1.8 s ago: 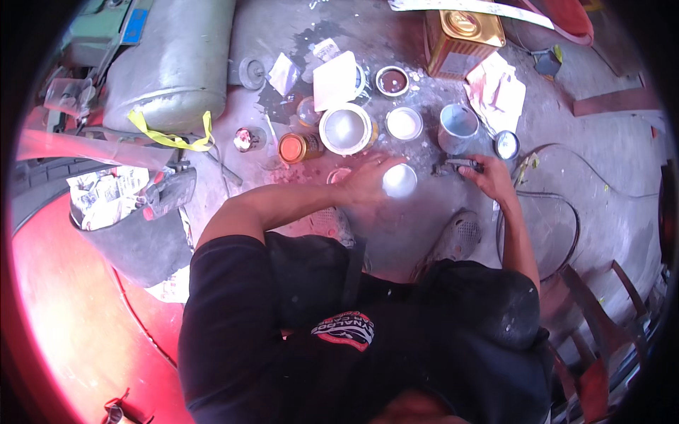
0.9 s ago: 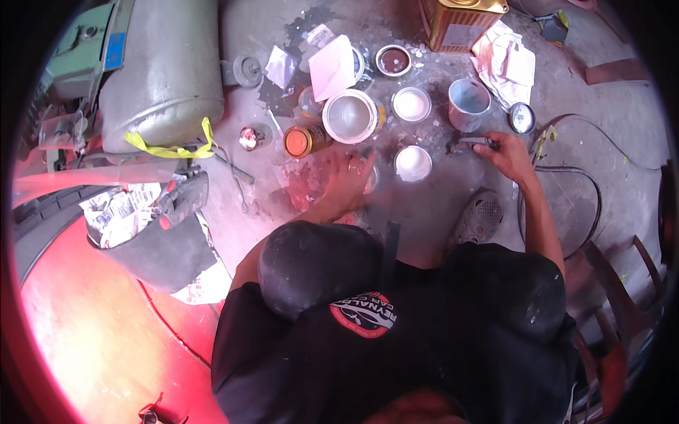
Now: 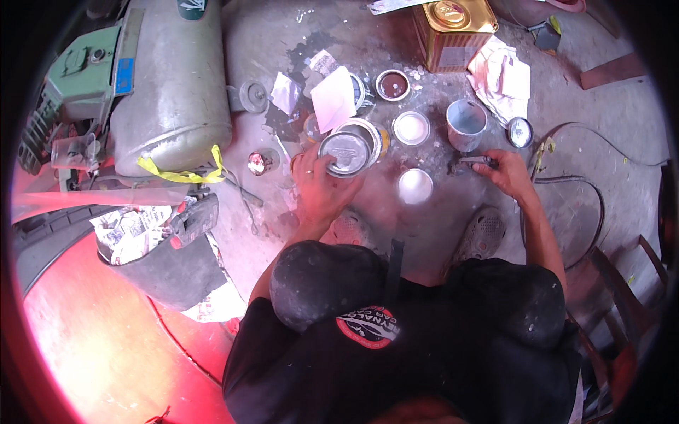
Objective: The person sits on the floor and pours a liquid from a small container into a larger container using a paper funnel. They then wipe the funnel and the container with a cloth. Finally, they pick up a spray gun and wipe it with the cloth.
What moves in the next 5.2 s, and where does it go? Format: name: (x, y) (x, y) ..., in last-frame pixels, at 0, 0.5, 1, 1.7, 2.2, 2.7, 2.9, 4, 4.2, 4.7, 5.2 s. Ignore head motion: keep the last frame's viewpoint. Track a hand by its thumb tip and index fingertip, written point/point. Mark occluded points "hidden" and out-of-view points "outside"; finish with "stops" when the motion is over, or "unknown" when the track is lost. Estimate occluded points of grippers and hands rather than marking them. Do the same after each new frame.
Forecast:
round metal can lid: (344, 154) (352, 148) stops
pinkish-white paper funnel: (333, 99) (333, 99) (333, 99) (325, 89) (463, 134) (506, 97) (522, 109) (580, 131) (562, 125) (572, 142) (575, 152)
left hand: (357, 176)/(336, 157) (366, 172)/(341, 154) (361, 172)/(344, 153) (300, 100)/(295, 94) (432, 107)/(438, 98) (446, 88)/(439, 72) (476, 141)/(447, 81) (581, 163)/(562, 137) (552, 130)/(547, 119) (554, 145)/(559, 140) (561, 154)/(566, 150)
right hand: (479, 167)/(483, 159) (478, 167)/(484, 158) (478, 167)/(484, 158) (481, 170)/(487, 155) (510, 122)/(511, 93) (515, 111)/(512, 105) (522, 119)/(518, 106) (574, 142)/(567, 127) (550, 141)/(544, 129) (571, 158)/(605, 145) (568, 161)/(609, 149)

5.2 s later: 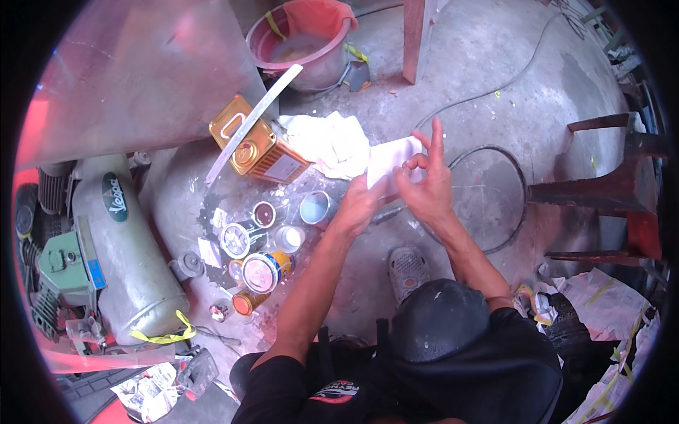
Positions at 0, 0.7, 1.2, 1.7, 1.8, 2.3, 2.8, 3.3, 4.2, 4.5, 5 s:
pinkish-white paper funnel: (394, 164) (397, 170) (394, 187) (398, 185) (398, 185) (395, 188) (400, 182) (380, 184) (308, 182) (305, 200) (327, 177)
left hand: (389, 175)/(397, 165) (387, 184)/(394, 173) (389, 195)/(396, 186) (387, 193)/(398, 184) (388, 194)/(398, 184) (391, 200)/(399, 193) (390, 192)/(397, 178) (373, 175)/(375, 169) (265, 192)/(280, 180) (256, 188)/(296, 171) (265, 181)/(301, 167)
right hand: (394, 176)/(431, 124) (397, 170)/(433, 122) (393, 176)/(397, 160) (419, 141)/(419, 139) (416, 142)/(419, 142) (399, 158)/(405, 150) (424, 140)/(430, 153) (409, 194)/(390, 168) (328, 174)/(333, 170) (325, 185)/(331, 180) (347, 171)/(351, 167)

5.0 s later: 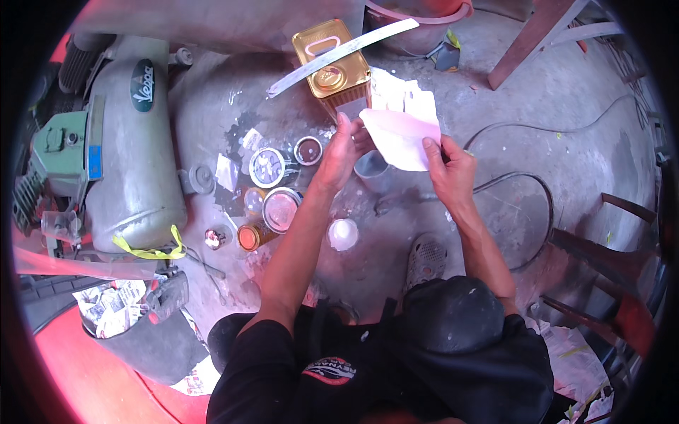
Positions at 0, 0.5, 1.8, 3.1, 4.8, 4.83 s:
pinkish-white paper funnel: (403, 138) (465, 123) (483, 125) (467, 120) (342, 130) (338, 128)
white folded filter cloth: (420, 106) (420, 106) (420, 106) (417, 135) (361, 163) (361, 155)
left hand: (340, 114)/(376, 117) (382, 123)/(378, 117) (419, 118)/(410, 103) (422, 152)/(403, 141) (322, 130)/(325, 131) (321, 129)/(325, 130)
right hand: (429, 140)/(430, 138) (481, 138)/(471, 139) (495, 142)/(489, 141) (484, 138)/(479, 130) (401, 235)/(396, 214) (394, 243)/(390, 218)

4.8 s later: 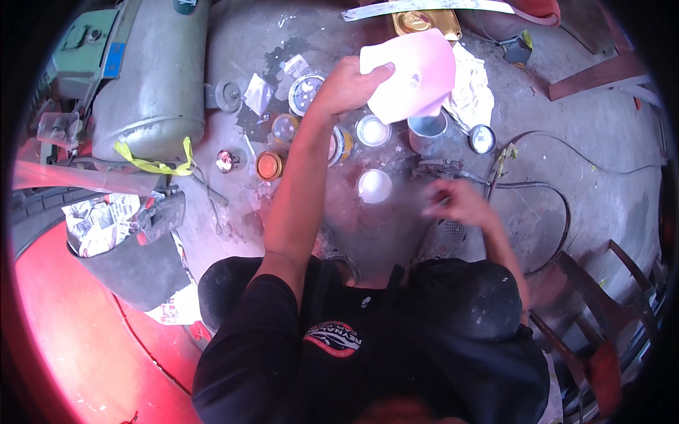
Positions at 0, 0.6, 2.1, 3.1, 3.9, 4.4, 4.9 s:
pinkish-white paper funnel: (410, 75) (425, 109) (433, 107) (426, 104) (425, 100) (414, 86) (345, 52)
plastic cup of white paint: (375, 185) (371, 188) (486, 97) (472, 94) (440, 169) (388, 194) (386, 193)
white folded filter cloth: (424, 110) hidden hidden (409, 126) (402, 121) (397, 118) hidden
left hand: (393, 70)/(392, 74) (412, 106)/(402, 111) (418, 100)/(409, 115) (415, 94)/(399, 102) (407, 89)/(396, 100) (393, 80)/(391, 88) (319, 52)/(335, 56)
right hand: (427, 211)/(427, 184) (369, 201)/(368, 168) (471, 110)/(486, 75) (467, 108)/(477, 73) (422, 189)/(430, 154) (398, 202)/(395, 175) (393, 151)/(372, 111)

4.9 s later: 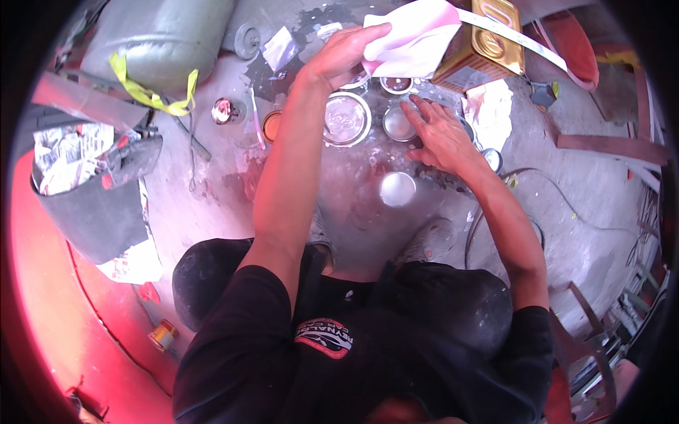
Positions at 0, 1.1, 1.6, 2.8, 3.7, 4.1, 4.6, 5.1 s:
pinkish-white paper funnel: (412, 38) (413, 38) (462, 101) (466, 123) stops
plastic cup of white paint: (397, 190) (397, 190) (394, 191) (528, 164) (506, 133) (505, 133) (505, 132) (516, 134)
clear plastic cup: (401, 122) (386, 103) hidden (383, 103) stops
left hand: (390, 28)/(395, 38) (390, 30)/(396, 42) (452, 92)/(447, 96) (452, 116)/(442, 112) stops
right hand: (413, 149)/(407, 104) (396, 130)/(394, 83) (398, 210)/(417, 173) (507, 164)/(525, 147) (515, 144)/(516, 117) (517, 142)/(515, 115) (521, 136)/(514, 111) (529, 134)/(526, 109)

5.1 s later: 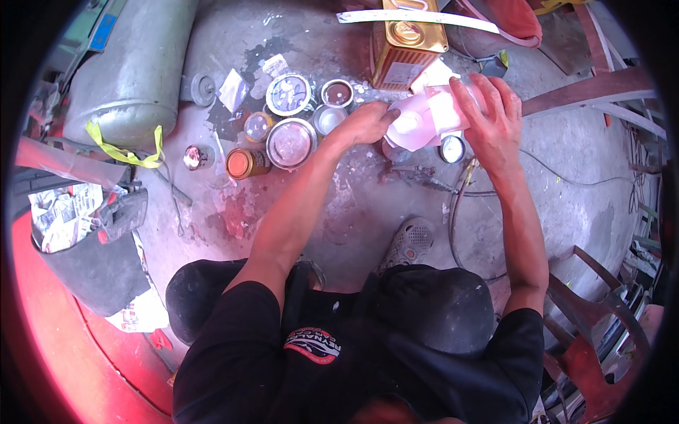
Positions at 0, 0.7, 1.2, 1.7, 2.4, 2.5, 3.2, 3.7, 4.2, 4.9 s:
pinkish-white paper funnel: (412, 122) (413, 121) (412, 120) (410, 110) (408, 106) (408, 106) (404, 118) (393, 88) (342, 122) (352, 161)
plastic cup of white paint: (447, 110) (452, 114) (472, 133) (462, 158) (461, 155) (459, 155) (442, 155) (437, 149) (350, 154) hidden
white folded filter cloth: hidden hidden hidden hidden (400, 130) (400, 130) (409, 143) hidden hidden hidden
left hand: (400, 113)/(390, 117) (399, 113)/(388, 118) (395, 112)/(386, 117) (393, 108)/(393, 104) (389, 103)/(388, 101) (388, 103)/(387, 101) (388, 107)/(389, 102) (377, 93)/(376, 82) (325, 120)/(325, 111) (340, 142)/(347, 129)
right hand: (469, 107)/(453, 83) (464, 113)/(461, 88) (453, 134)/(465, 121) (441, 164)/(459, 150) (440, 161)/(462, 147) (439, 162)/(460, 147) (431, 165)/(450, 151) (422, 166)/(440, 151) (350, 170)/(360, 145) (348, 167)/(350, 152)

